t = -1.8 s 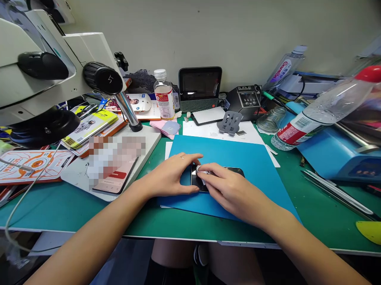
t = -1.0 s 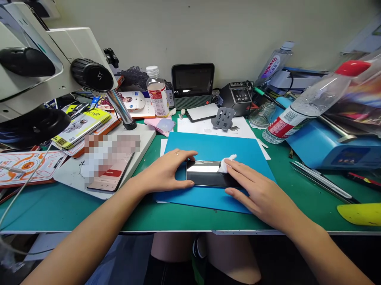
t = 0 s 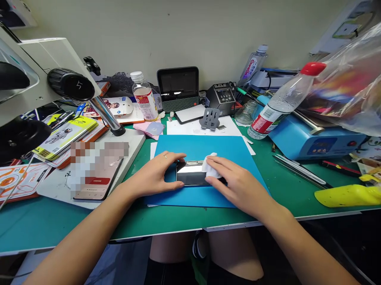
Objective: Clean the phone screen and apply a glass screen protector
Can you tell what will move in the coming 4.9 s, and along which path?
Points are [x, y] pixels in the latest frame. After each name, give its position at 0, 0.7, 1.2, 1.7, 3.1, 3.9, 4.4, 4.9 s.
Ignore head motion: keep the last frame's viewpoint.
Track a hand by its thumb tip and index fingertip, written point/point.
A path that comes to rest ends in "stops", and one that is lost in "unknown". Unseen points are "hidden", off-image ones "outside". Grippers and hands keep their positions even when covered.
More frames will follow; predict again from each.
black-screen smartphone: [201, 173] [201, 173] [201, 172] [201, 172] [201, 172] [185, 164] [179, 159] [176, 159]
white cleaning cloth: [210, 165] [240, 168] [234, 161] stops
black-edged glass screen protector: [201, 173] [201, 173] [202, 172] [201, 172] [202, 172] [187, 163] [182, 160] [180, 159]
left hand: [182, 183]/[187, 157] [181, 183]/[188, 154] [182, 183]/[187, 156] [184, 187]/[188, 157] [181, 185]/[186, 161] [180, 177]/[176, 148] [185, 179]/[177, 136] [182, 177]/[174, 136]
right hand: [208, 178]/[204, 161] [239, 175]/[233, 166] [219, 184]/[212, 159] [219, 183]/[213, 160] [222, 181]/[217, 157] [193, 178]/[180, 144] [188, 176]/[181, 140] [189, 176]/[181, 142]

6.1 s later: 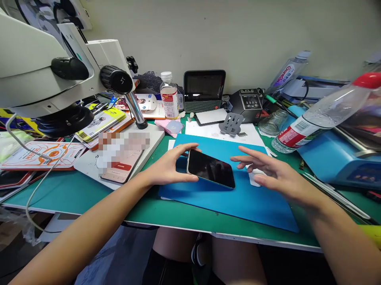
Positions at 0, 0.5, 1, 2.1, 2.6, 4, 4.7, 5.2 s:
black-screen smartphone: [211, 169] [212, 179] stops
white cleaning cloth: [256, 177] [256, 177] [256, 177] [195, 183] [196, 173] [192, 173] [191, 180] [220, 172]
black-edged glass screen protector: [239, 162] [219, 147] [215, 154] stops
left hand: [198, 180]/[201, 145] [194, 187]/[206, 159] [195, 190]/[206, 165] [190, 205]/[203, 155] [186, 164]/[200, 150] [184, 157]/[198, 150] [185, 158]/[198, 154] [188, 158]/[200, 148]
right hand: [252, 172]/[239, 146] [227, 159]/[223, 136] [254, 160]/[250, 151] [175, 224]/[189, 178] [166, 196]/[191, 161] [161, 204]/[187, 165] [161, 219]/[188, 173] [184, 188]/[215, 163]

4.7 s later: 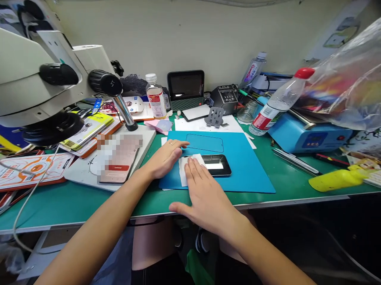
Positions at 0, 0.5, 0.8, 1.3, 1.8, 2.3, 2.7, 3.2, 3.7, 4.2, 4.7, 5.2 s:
white cleaning cloth: [189, 168] [211, 157] [183, 163] [214, 161] [203, 174] [206, 158] [221, 173] [240, 171] stops
black-edged glass screen protector: [205, 143] [205, 143] [205, 143] [205, 143] [205, 143] [205, 143] [205, 143] [205, 141] [206, 141] [211, 142] [213, 141] [218, 146]
left hand: [181, 147]/[191, 145] [184, 146]/[192, 139] [174, 143]/[183, 134] [182, 146]/[190, 144] [179, 145]/[188, 143] [181, 145]/[189, 142] [182, 142]/[188, 139] [176, 136]/[182, 133] [184, 141]/[184, 135] [206, 134]/[202, 135] [211, 133]/[202, 141] [209, 151]/[203, 143]
right hand: [168, 204]/[185, 163] [183, 176]/[206, 151] [160, 191]/[178, 158] [197, 184]/[212, 157] [187, 211]/[200, 173] [187, 180]/[203, 154] [216, 205]/[218, 171] [212, 147]/[208, 129] [214, 150]/[206, 131] [221, 139]/[211, 129] [222, 140]/[215, 143] [227, 147]/[217, 131]

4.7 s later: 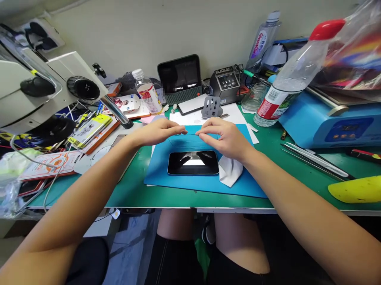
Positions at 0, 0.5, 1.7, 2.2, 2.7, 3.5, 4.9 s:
black-edged glass screen protector: [192, 136] [194, 142] [190, 159] [187, 158] [193, 161] stops
left hand: [187, 129]/[186, 137] [184, 148]/[186, 139] [179, 170]/[181, 144] [177, 169]/[178, 145] [179, 174]/[180, 147] [177, 168]/[178, 152] [177, 168]/[179, 152]
right hand: [201, 135]/[196, 138] [201, 144]/[191, 126] [214, 177]/[209, 142] [205, 163]/[196, 139] [210, 169]/[199, 151] [208, 170]/[197, 151] [207, 170]/[199, 145]

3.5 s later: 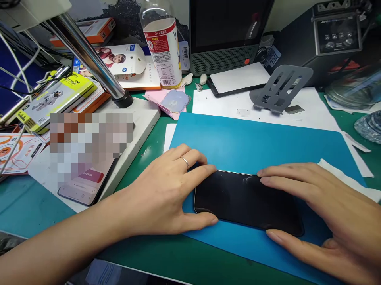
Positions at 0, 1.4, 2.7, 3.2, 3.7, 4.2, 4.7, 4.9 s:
white cleaning cloth: [348, 178] [348, 178] [348, 178] [348, 178] [353, 190] outside [379, 229] [363, 232]
left hand: [217, 214]/[215, 172] [216, 211]/[217, 173] [218, 223]/[221, 159] [218, 238]/[215, 174] [212, 229]/[209, 177] [208, 247]/[208, 173] [210, 241]/[210, 179] [210, 234]/[210, 178]
right hand: [273, 220]/[259, 182] [276, 225]/[268, 171] outside/[348, 143] [357, 173]/[343, 161] [366, 185]/[334, 176] outside/[360, 207] outside/[372, 211] outside/[348, 214]

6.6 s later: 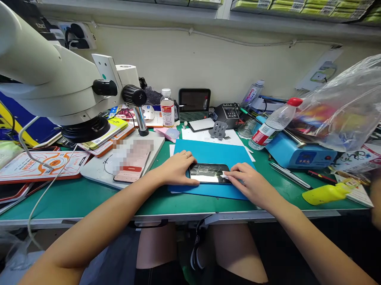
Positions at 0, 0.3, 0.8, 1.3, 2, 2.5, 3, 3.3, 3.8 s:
black-screen smartphone: [210, 173] [210, 173] [207, 172] [207, 172] [207, 172] [208, 172] [204, 171] [203, 172] [210, 173]
white cleaning cloth: [226, 175] [221, 174] [203, 174] [203, 175] [211, 174] [206, 179] [201, 172] [200, 166] [205, 161]
right hand: [228, 176]/[223, 177] [223, 176]/[220, 178] [204, 175]/[204, 181] [205, 175]/[202, 179] [215, 175]/[211, 177] [211, 180]/[206, 182] [205, 176]/[201, 177] [204, 170]/[200, 171] [208, 159]/[203, 162]

